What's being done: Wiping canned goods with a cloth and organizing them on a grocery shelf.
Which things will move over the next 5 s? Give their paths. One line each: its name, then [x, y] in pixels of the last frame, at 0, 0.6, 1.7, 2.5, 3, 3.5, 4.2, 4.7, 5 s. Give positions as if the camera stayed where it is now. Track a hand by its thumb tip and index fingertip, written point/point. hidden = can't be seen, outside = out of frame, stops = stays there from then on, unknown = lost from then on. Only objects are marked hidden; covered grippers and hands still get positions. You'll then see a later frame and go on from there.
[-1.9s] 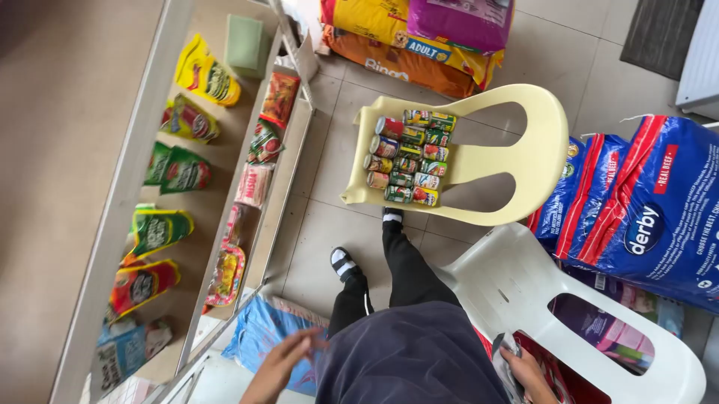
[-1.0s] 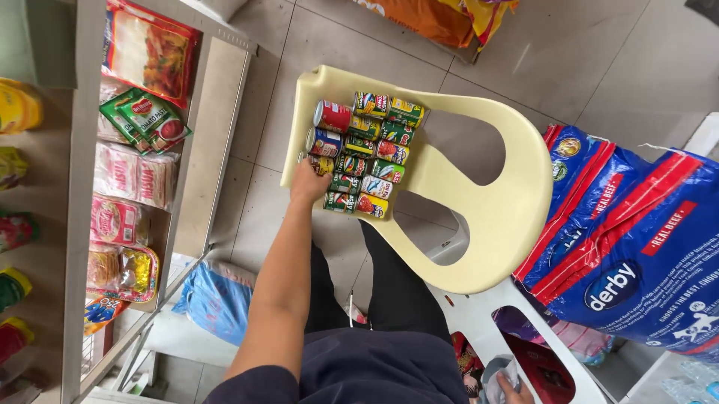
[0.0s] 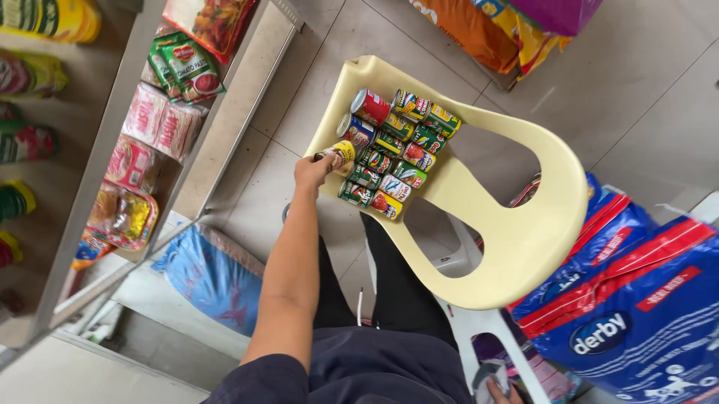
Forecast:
yellow and brown Star beef loaf can: [336, 155] [181, 331] outside outside outside outside outside outside outside
grey wiping cloth: [490, 379] [541, 314] outside outside outside outside outside outside outside
left hand: [335, 156]/[323, 158] [212, 357]/[219, 287] outside outside outside outside outside outside outside
right hand: [487, 379]/[496, 368] [547, 294]/[550, 290] outside outside outside unknown

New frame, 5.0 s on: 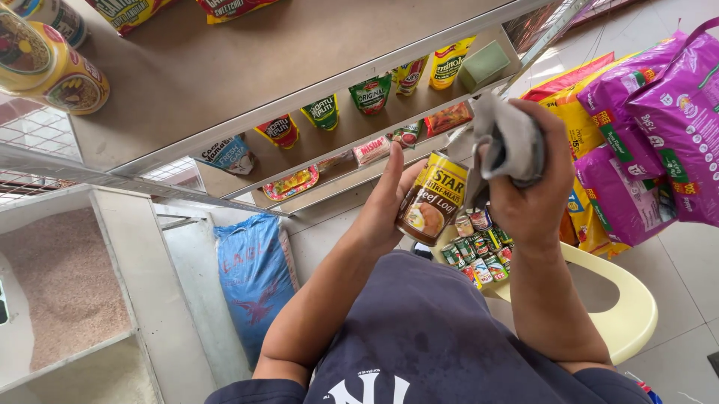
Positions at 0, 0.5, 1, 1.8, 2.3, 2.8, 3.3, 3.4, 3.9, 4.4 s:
yellow and brown Star beef loaf can: [434, 198] [441, 192] [439, 180] [438, 188] [421, 182] [416, 190] [416, 207] [416, 204] [415, 204] [425, 195]
grey wiping cloth: [503, 146] [492, 157] [489, 169] [500, 146] [452, 188] [483, 170] [474, 178] [484, 178] [462, 205] [447, 217]
left hand: [392, 149]/[452, 159] [406, 149]/[459, 156] [412, 139]/[459, 153] [426, 156]/[442, 166] [411, 155]/[437, 156] [398, 158]/[427, 169] [394, 173]/[428, 188] [405, 169]/[438, 174] [407, 174]/[441, 177] [402, 178]/[433, 171]
right hand: [474, 150]/[504, 111] [470, 175]/[505, 118] [495, 177]/[517, 104] [476, 152]/[509, 103] [444, 192]/[511, 99] [491, 143]/[539, 96] [447, 180]/[474, 138] [480, 164]/[524, 123] [455, 221]/[531, 113] [421, 254]/[452, 155]

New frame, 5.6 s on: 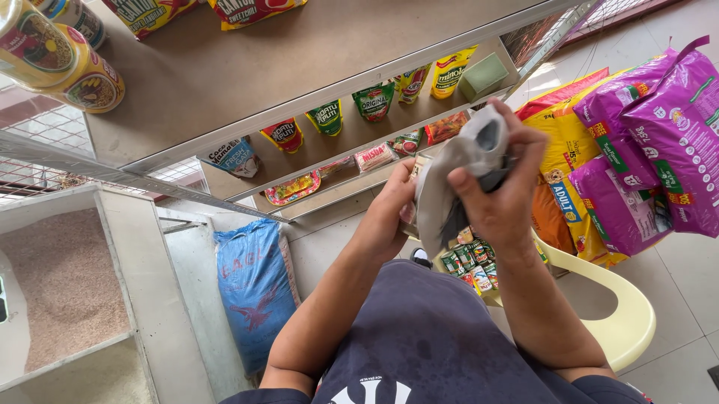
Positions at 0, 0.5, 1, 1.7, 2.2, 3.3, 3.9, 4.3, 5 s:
yellow and brown Star beef loaf can: [416, 193] [421, 196] [418, 188] [402, 205] [366, 219] [352, 225] [417, 210] [429, 201] [413, 179]
grey wiping cloth: [461, 174] [466, 171] [444, 190] [450, 184] [403, 206] [374, 218] [457, 173] [469, 168] [439, 181]
left hand: [418, 180]/[430, 159] [411, 166]/[427, 159] [415, 170]/[422, 158] [398, 178]/[401, 175] [360, 191]/[367, 188] [314, 180]/[367, 184] [409, 180]/[418, 172] [416, 161]/[440, 159] [402, 154]/[415, 146]
right hand: [464, 172]/[515, 138] [444, 171]/[483, 133] [429, 204]/[469, 124] [422, 190]/[450, 152] [385, 196]/[424, 164] [354, 214]/[370, 180] [443, 163]/[467, 135] [451, 175]/[471, 134] [422, 224]/[437, 130]

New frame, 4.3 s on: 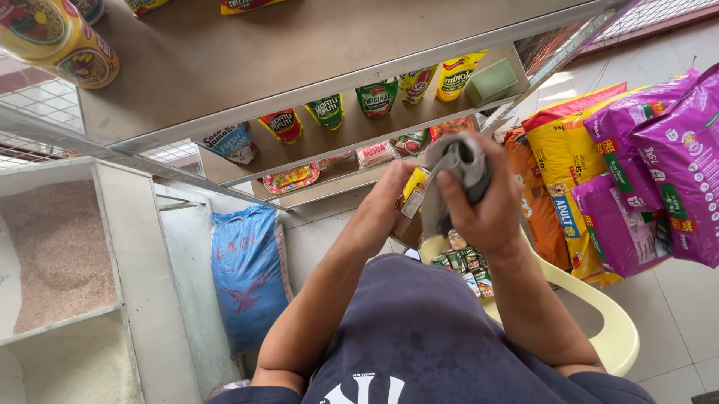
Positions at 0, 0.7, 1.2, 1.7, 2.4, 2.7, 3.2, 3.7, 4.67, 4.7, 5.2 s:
yellow and brown Star beef loaf can: [412, 206] [398, 183] [404, 196] [408, 204] [409, 197] [405, 193] [416, 183] [415, 175] [413, 176] [415, 178] [411, 184]
grey wiping cloth: [454, 177] [418, 189] [451, 158] [454, 170] [449, 176] [458, 183] [472, 181] [462, 179] [461, 174] [463, 171] [458, 179]
left hand: [402, 165]/[428, 164] [388, 156]/[403, 150] [388, 168]/[399, 165] [408, 180]/[415, 164] [428, 230]/[427, 171] [416, 224]/[421, 168] [421, 219]/[425, 158] [425, 208]/[429, 149] [423, 206]/[429, 153] [423, 206]/[430, 155] [419, 217]/[427, 163]
right hand: [434, 183]/[460, 143] [398, 231]/[422, 137] [442, 155]/[457, 143] [444, 155]/[463, 138] [436, 179]/[451, 132] [437, 197]/[448, 139] [480, 160]/[468, 132] [452, 181]/[457, 135] [448, 185]/[452, 139] [450, 182]/[455, 137] [457, 180]/[456, 137]

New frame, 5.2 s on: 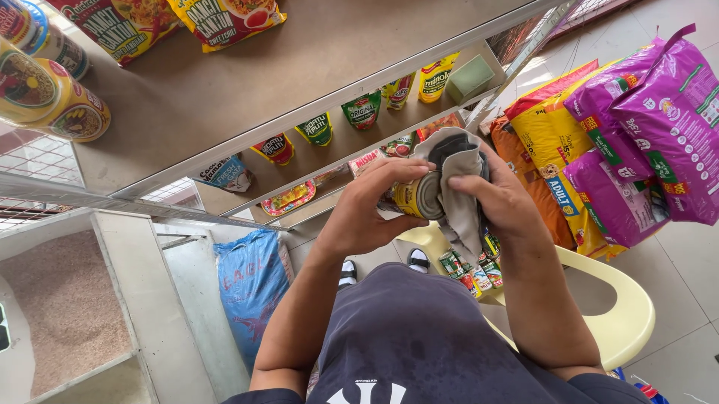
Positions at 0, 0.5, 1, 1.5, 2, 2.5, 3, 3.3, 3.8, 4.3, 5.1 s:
yellow and brown Star beef loaf can: [413, 194] [419, 202] [413, 200] [395, 206] [336, 221] [292, 238] [295, 239] [319, 227] [405, 208] [466, 207] [496, 227]
grey wiping cloth: [456, 182] [456, 193] [451, 195] [437, 212] [387, 224] [347, 229] [363, 219] [365, 232] [439, 199] [494, 197] [522, 202]
left hand: [425, 224]/[426, 173] [428, 229]/[437, 181] [427, 231]/[432, 179] [408, 238]/[413, 185] [356, 251]/[344, 203] [311, 263]/[300, 217] [311, 269]/[306, 220] [333, 261]/[330, 211] [414, 232]/[422, 186] [475, 232]/[486, 184] [496, 249]/[519, 207]
right hand: [455, 183]/[447, 143] [444, 198]/[444, 153] [438, 199]/[442, 153] [428, 214]/[422, 162] [379, 230]/[366, 171] [336, 240]/[331, 183] [352, 232]/[360, 177] [351, 244]/[351, 184] [430, 203]/[420, 154] [489, 213]/[475, 150] [521, 214]/[504, 167]

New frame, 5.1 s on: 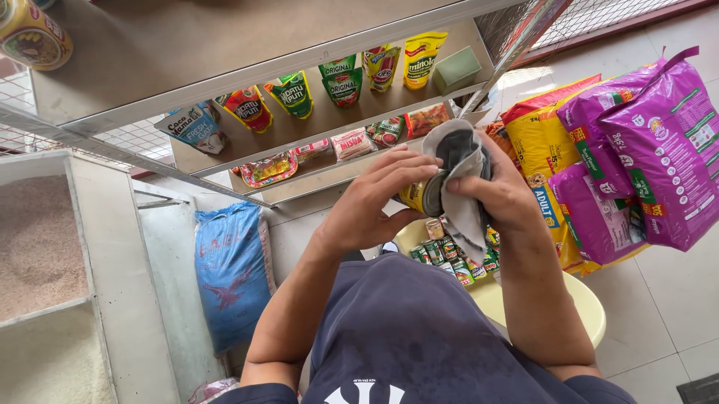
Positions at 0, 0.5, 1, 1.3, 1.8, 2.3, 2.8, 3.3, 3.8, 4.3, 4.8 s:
yellow and brown Star beef loaf can: [417, 193] [362, 195] [249, 175] [275, 167] [298, 180] [317, 186] [350, 166] [362, 149] [349, 130] [362, 127] [386, 117]
grey wiping cloth: [458, 180] [399, 182] [342, 182] [274, 207] [295, 221] [320, 229] [379, 199] [407, 170] [370, 158] [393, 138] [433, 127]
left hand: [419, 219]/[436, 172] [369, 222]/[376, 175] [269, 208]/[238, 139] [256, 148]/[278, 135] [283, 153]/[305, 151] [308, 162]/[327, 156] [338, 137]/[354, 135] [344, 121]/[358, 115] [328, 102]/[354, 109] [342, 96]/[365, 104] [367, 90]/[381, 93]
right hand: [454, 190]/[448, 144] [394, 188]/[387, 139] [348, 176]/[349, 148] [258, 215]/[273, 167] [275, 226]/[306, 180] [304, 234]/[329, 186] [360, 217]/[379, 170] [385, 184]/[412, 130] [347, 180]/[362, 105] [371, 148]/[392, 87] [411, 134]/[440, 85]

